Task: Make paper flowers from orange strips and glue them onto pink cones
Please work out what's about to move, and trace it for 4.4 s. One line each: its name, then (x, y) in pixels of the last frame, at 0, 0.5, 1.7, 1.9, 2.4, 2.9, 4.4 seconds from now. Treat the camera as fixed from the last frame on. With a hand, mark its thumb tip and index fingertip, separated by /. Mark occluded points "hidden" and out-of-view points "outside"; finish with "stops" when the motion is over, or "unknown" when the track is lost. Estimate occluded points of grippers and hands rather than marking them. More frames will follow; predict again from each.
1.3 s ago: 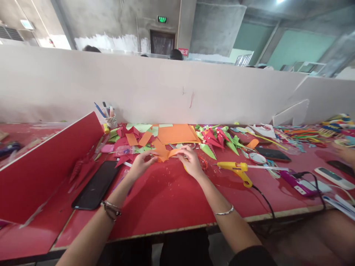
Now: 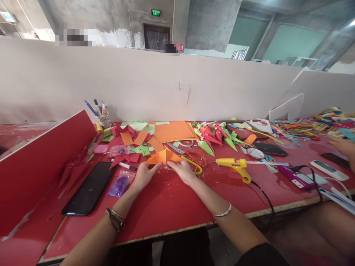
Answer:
right hand: (168, 162)/(167, 162) (166, 167)/(164, 166) (166, 167)/(164, 163) (166, 167)/(165, 165) (167, 163)/(172, 165) (167, 163)/(167, 160) (166, 164)/(169, 176)

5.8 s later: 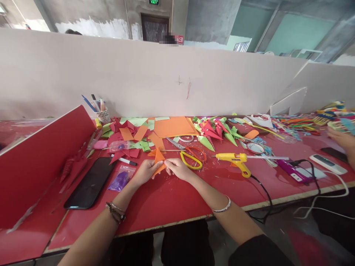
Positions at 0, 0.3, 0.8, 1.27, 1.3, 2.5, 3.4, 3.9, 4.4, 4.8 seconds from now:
orange paper sheet folded into a petal: (159, 161) (160, 166) (159, 173) (158, 165) (158, 165) (163, 167) (160, 158) stops
left hand: (164, 162)/(159, 173) (163, 161)/(165, 176) (164, 165)/(161, 172) (159, 156)/(159, 164) (158, 156)/(158, 164) (165, 166)/(170, 164) (160, 159)/(162, 168) (163, 163)/(166, 170) (164, 164)/(166, 169) (164, 161)/(165, 172)
right hand: (165, 161)/(170, 172) (163, 164)/(165, 172) (161, 170)/(168, 177) (165, 165)/(162, 156) (164, 166)/(161, 156) (165, 163)/(165, 158) (166, 163)/(164, 163) (168, 158)/(169, 159) (166, 161)/(163, 159) (165, 161)/(165, 165)

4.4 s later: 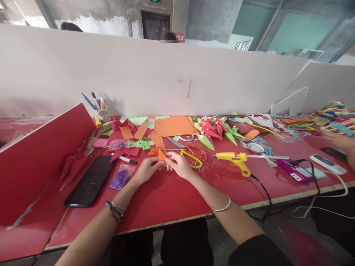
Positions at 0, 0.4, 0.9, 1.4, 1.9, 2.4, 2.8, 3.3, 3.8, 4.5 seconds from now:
orange paper sheet folded into a petal: (161, 156) (161, 156) (156, 160) (157, 161) (157, 166) (169, 148) (156, 166) (157, 166) (154, 181) (157, 177)
thin wooden skewer: (172, 149) (172, 149) (172, 149) (172, 149) (172, 149) (172, 149) (170, 154) (169, 155) (165, 155) (164, 179)
left hand: (165, 163)/(166, 167) (164, 160)/(165, 171) (164, 161)/(160, 171) (162, 159)/(159, 163) (153, 152)/(150, 163) (161, 154)/(160, 149) (156, 157)/(156, 158) (157, 159)/(157, 163) (150, 156)/(151, 156) (156, 193)/(164, 185)
right hand: (166, 159)/(164, 157) (165, 159)/(165, 163) (163, 164)/(167, 172) (162, 166)/(168, 174) (162, 166)/(168, 175) (172, 153)/(169, 160) (164, 167)/(169, 174) (164, 169)/(168, 175) (163, 181)/(171, 185) (167, 174)/(173, 176)

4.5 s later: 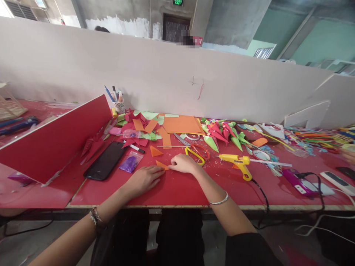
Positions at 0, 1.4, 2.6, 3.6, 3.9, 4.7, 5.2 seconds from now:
left hand: (160, 179)/(167, 173) (160, 173)/(160, 174) (161, 171)/(160, 171) (160, 170)/(159, 172) (160, 168)/(160, 170) (159, 169)/(158, 170) (162, 169)/(158, 172)
right hand: (171, 165)/(176, 168) (169, 171)/(165, 169) (167, 172)/(163, 172) (165, 170)/(165, 171) (165, 171)/(168, 174) (167, 169)/(167, 170) (165, 169)/(168, 169)

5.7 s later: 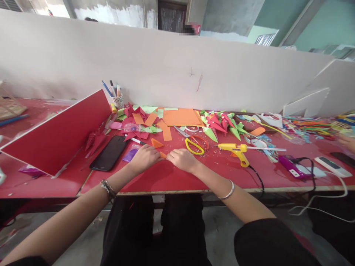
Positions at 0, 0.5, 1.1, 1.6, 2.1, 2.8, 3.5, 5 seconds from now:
orange paper sheet folded into a petal: (163, 155) (161, 157) (164, 159) (164, 165) (163, 158) (165, 164) hidden (166, 166)
left hand: (163, 158)/(155, 161) (165, 159)/(163, 167) (164, 158)/(162, 166) (165, 168)/(164, 167) (163, 160)/(160, 169) (164, 164)/(160, 167) (168, 165)/(161, 167) (163, 163)/(156, 166)
right hand: (170, 157)/(171, 160) (169, 160)/(168, 160) (167, 160)/(172, 163) (168, 166)/(173, 173) (166, 163)/(171, 162) (168, 165)/(172, 171) (171, 166)/(178, 174) (167, 170)/(168, 177)

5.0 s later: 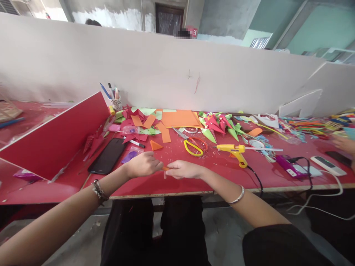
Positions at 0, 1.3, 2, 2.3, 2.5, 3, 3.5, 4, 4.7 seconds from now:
orange paper sheet folded into a petal: (165, 168) (157, 164) (154, 158) stops
small folded orange paper triangle: (155, 146) (155, 146) (155, 146) (155, 146) (155, 145) (156, 141) (161, 135) (165, 135) (167, 138)
thin wooden skewer: hidden (166, 165) (169, 148) (156, 144) (151, 143) (152, 143) (165, 134) (164, 133) (167, 142)
left hand: (162, 165)/(156, 168) (155, 164)/(147, 164) (151, 161)/(143, 162) (151, 162)/(145, 160) (149, 163)/(146, 157) (147, 156)/(144, 156) (152, 146)/(151, 145) (162, 137)/(163, 141) (164, 132)/(166, 142)
right hand: (166, 172)/(168, 179) (174, 167)/(176, 178) (177, 150)/(174, 148) (161, 151)/(158, 141) (159, 152)/(153, 141) (158, 150)/(154, 145) (164, 140)/(161, 139) (168, 141)/(167, 137) (176, 143)/(174, 132)

